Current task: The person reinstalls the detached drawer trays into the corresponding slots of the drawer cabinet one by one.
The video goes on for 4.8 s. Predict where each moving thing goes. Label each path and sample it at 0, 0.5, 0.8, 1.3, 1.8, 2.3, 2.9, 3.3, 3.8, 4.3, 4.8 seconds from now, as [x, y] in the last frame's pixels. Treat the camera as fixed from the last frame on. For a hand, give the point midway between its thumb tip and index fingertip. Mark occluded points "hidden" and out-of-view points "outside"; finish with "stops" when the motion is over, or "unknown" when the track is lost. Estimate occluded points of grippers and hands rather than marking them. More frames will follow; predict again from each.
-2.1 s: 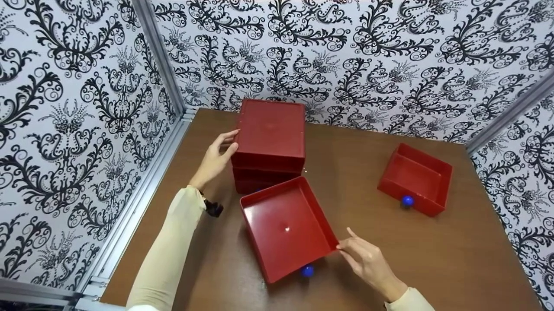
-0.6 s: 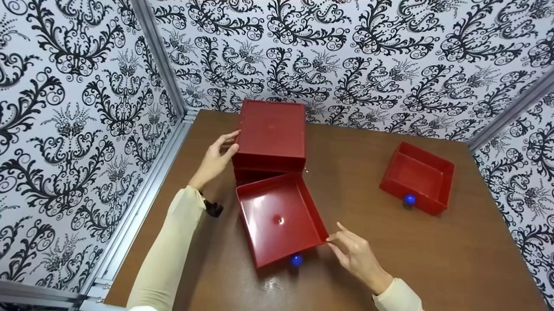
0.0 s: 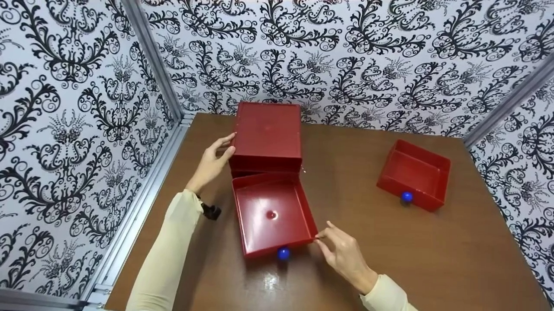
red drawer tray with blue knob: [273, 215] [271, 211] [269, 210] [267, 205] [265, 201] [264, 196] [264, 191] [263, 188] [264, 186] [265, 183] [266, 181]
right hand: [316, 240] [310, 238] [307, 237] [303, 232] [299, 223] [296, 212] [296, 201] [297, 195] [298, 190] [299, 185] [300, 182]

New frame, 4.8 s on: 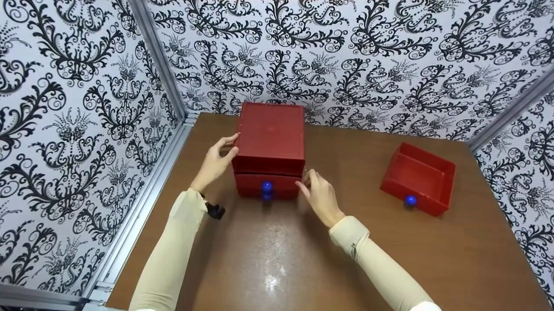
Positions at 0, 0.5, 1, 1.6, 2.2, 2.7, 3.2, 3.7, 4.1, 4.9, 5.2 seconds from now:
red drawer tray with blue knob: [419, 179] [419, 179] [419, 179] [419, 179] [419, 179] [419, 179] [420, 178] [419, 178] [419, 177] [415, 180] [403, 180]
right hand: [303, 183] [304, 178] [302, 179] [363, 177] [442, 198] [446, 208] [448, 207] [447, 208] [447, 208] [443, 213] [434, 214]

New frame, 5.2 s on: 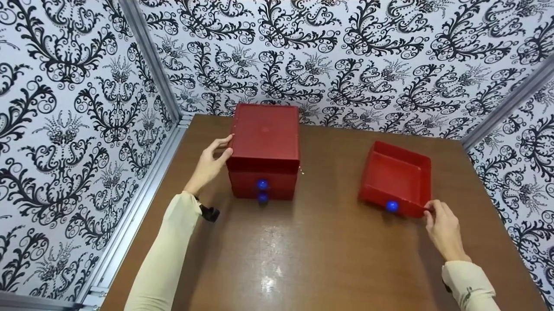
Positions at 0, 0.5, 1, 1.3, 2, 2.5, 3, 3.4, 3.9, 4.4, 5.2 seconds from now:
red drawer tray with blue knob: [396, 179] [380, 183] [369, 188] [364, 191] [343, 210] [329, 217] [313, 219] [304, 218] [296, 220] [291, 221] [287, 219]
right hand: [429, 212] [415, 217] [410, 225] [408, 229] [397, 242] [385, 245] [372, 243] [362, 239] [355, 238] [351, 238] [345, 236]

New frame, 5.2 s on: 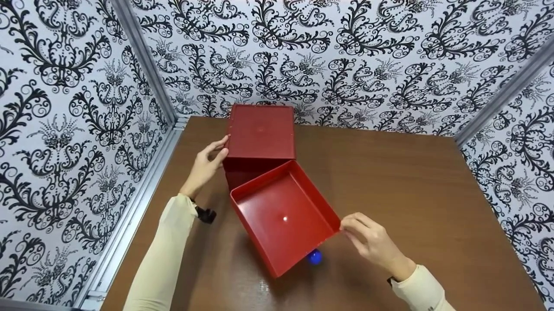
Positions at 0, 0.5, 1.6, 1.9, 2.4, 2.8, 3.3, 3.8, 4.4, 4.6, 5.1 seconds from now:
red drawer tray with blue knob: [285, 218] [281, 214] [270, 206] [266, 201] [264, 199] [262, 194] [259, 189] [258, 183] [258, 178] [258, 175] [258, 172]
right hand: [342, 232] [337, 230] [318, 230] [313, 227] [306, 225] [301, 222] [296, 214] [293, 198] [292, 188] [292, 181] [292, 174]

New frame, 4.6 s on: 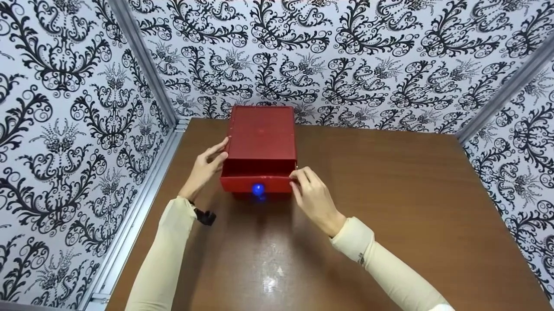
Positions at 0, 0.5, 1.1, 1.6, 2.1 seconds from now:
right hand: [293, 182] [292, 174] [292, 171] [292, 166] [293, 161]

